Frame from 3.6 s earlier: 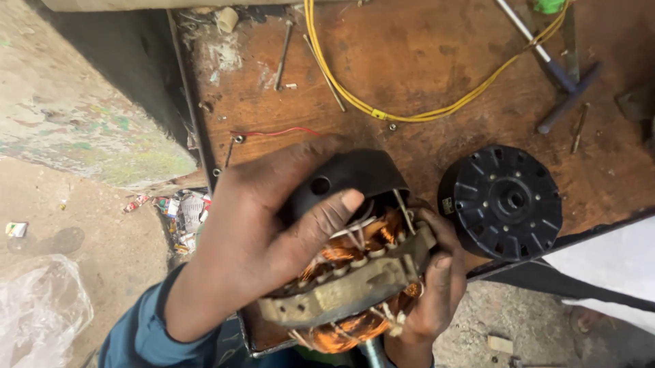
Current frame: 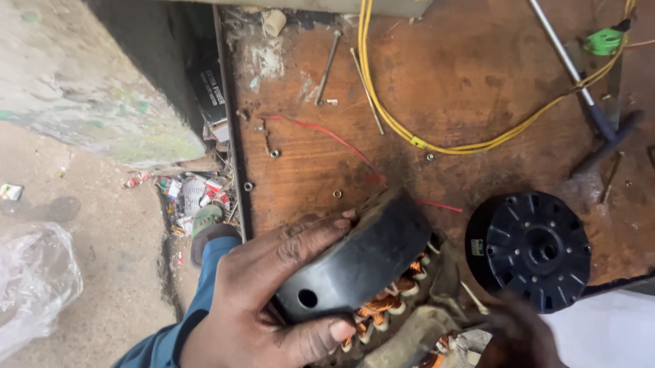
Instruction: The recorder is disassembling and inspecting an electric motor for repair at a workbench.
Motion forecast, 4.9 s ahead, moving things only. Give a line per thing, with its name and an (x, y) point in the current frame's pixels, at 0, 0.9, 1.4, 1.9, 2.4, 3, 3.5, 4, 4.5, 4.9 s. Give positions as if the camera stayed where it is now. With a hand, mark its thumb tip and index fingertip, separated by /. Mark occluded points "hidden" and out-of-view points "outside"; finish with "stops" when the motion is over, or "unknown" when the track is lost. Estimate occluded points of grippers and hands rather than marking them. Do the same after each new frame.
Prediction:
electric motor with copper windings and rear cover: (374, 291) (372, 311) (379, 319) (370, 309) (371, 304) (359, 298) (344, 301) (354, 301) (335, 310) (338, 328)
long brass-colored bolt: (471, 295) (466, 307) (463, 315) (468, 322) (437, 252) (361, 348) hidden hidden hidden (450, 363)
left hand: (352, 334)/(338, 227) (384, 346)/(363, 235) (376, 336)/(351, 233) (363, 324)/(339, 224) (358, 322)/(335, 234) (361, 343)/(336, 234) (329, 300)/(334, 242) (317, 317)/(324, 229) outside/(289, 261) outside/(296, 293)
right hand: (522, 347)/(524, 293) (438, 346)/(433, 306) (476, 350)/(478, 295) (551, 363)/(536, 342) (482, 301)/(485, 290) outside/(457, 351) outside outside outside (533, 342)/(536, 316)

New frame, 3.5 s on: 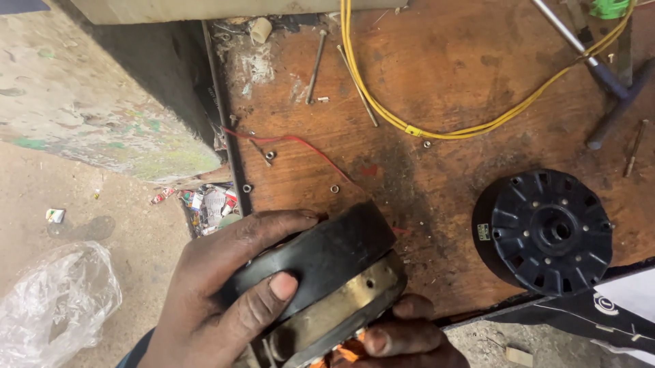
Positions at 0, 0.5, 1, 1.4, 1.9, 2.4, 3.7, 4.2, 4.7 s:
electric motor with copper windings and rear cover: (322, 288) (330, 287) (315, 297) (307, 313) (331, 304) (346, 304) (310, 317) (302, 318) (311, 313)
long brass-colored bolt: hidden hidden hidden (445, 351) (445, 297) hidden outside (438, 339) (397, 347)
left hand: (286, 283)/(304, 228) (273, 300)/(296, 216) outside/(267, 250) outside/(272, 281) (239, 345)/(284, 279) outside/(303, 304) (330, 361)/outside outside (320, 366)/outside
right hand: outside/(375, 367) (362, 356)/(371, 361) outside/(442, 360) (532, 326)/(534, 299) (430, 315)/(434, 265) (417, 297)/(409, 238) (507, 335)/(462, 278) (465, 326)/(433, 259) unknown

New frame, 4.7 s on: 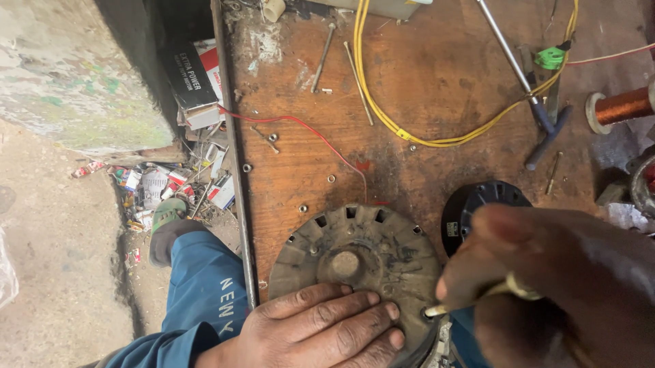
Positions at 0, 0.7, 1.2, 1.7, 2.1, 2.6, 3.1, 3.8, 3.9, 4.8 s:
electric motor with copper windings and rear cover: (356, 281) (359, 284) (367, 287) (364, 280) (352, 271) (356, 264) (377, 263) (372, 249) stops
long brass-colored bolt: (471, 294) (435, 302) (454, 301) (435, 289) (422, 281) (432, 271) (436, 261) (442, 247) (443, 248) (448, 230)
left hand: (365, 330)/(397, 330) (374, 333)/(403, 328) (377, 345)/(398, 329) (382, 339)/(402, 322) (371, 327)/(393, 322) (384, 315)/(397, 312) (405, 351)/(410, 303) (375, 348)/(405, 292) (370, 347)/(405, 291) (369, 328)/(404, 295)

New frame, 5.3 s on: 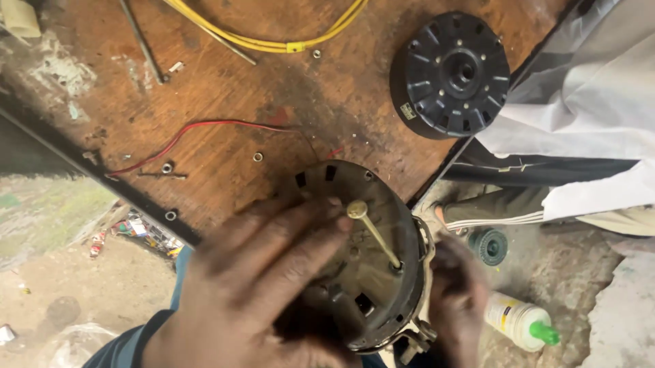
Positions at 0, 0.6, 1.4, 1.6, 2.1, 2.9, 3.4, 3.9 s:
electric motor with copper windings and rear cover: (350, 256) (352, 249) (351, 245) (354, 246) (359, 240) (362, 244) (352, 254) (357, 251)
long brass-colored bolt: (377, 235) (384, 229) (358, 251) (344, 297) (348, 292) (362, 276) (360, 298) (385, 266)
left hand: (353, 357)/(338, 230) (363, 345)/(377, 258) (343, 340)/(378, 284) (330, 337)/(372, 290) (403, 329)/(400, 265) (374, 298)/(364, 266) (375, 308)/(369, 285) (390, 282)/(392, 261)
right hand: (466, 290)/(451, 241) (391, 293)/(396, 279) (415, 265)/(383, 258) (417, 262)/(385, 262) (420, 306)/(399, 245) (422, 305)/(399, 238) stops

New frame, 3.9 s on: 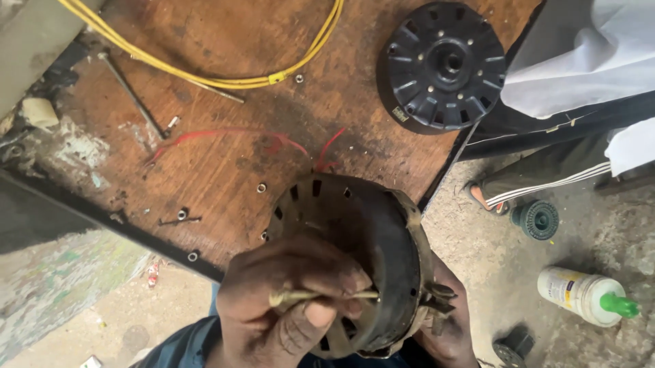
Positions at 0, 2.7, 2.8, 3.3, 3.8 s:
long brass-colored bolt: (325, 295) (349, 301) (322, 290) (361, 294) (319, 274)
left hand: (320, 316)/(342, 286) (269, 318)/(274, 253) (306, 302)/(288, 264) (362, 314)/(342, 284) (318, 303)/(312, 265)
right hand: (425, 312)/(400, 243) (452, 304)/(420, 292) (451, 283)/(423, 271) (431, 290)/(413, 257) (412, 320)/(393, 234)

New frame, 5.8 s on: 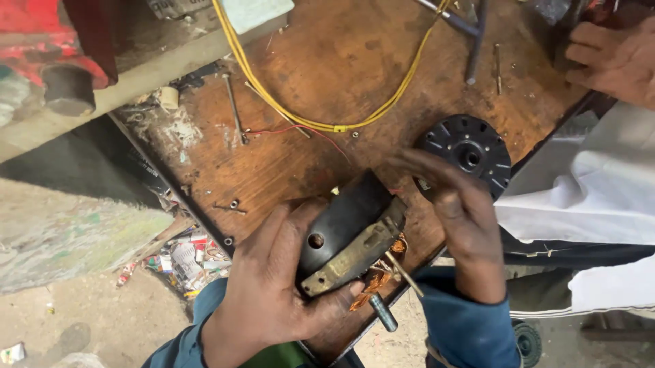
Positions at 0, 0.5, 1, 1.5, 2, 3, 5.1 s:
electric motor with copper windings and rear cover: (353, 240) (354, 236) (363, 237) (371, 231) (372, 239) (370, 232) (376, 226)
long brass-colored bolt: (403, 274) (407, 257) (419, 255) (428, 240) (433, 243) (429, 227) (434, 226)
black motor end cover with label: (466, 158) (466, 158) (466, 158) (458, 171) (435, 192) (431, 245) (454, 260)
left hand: (360, 282)/(327, 202) (364, 281)/(316, 189) (373, 276)/(321, 194) (389, 273)/(322, 196) (392, 272)/(324, 199) (399, 259)/(324, 197) (406, 258)/(322, 194)
right hand: (444, 199)/(406, 157) (425, 293)/(418, 245) (479, 192)/(529, 146) (444, 233)/(460, 149) (418, 246)/(434, 184) (480, 312)/(446, 253) (418, 334)/(485, 263)

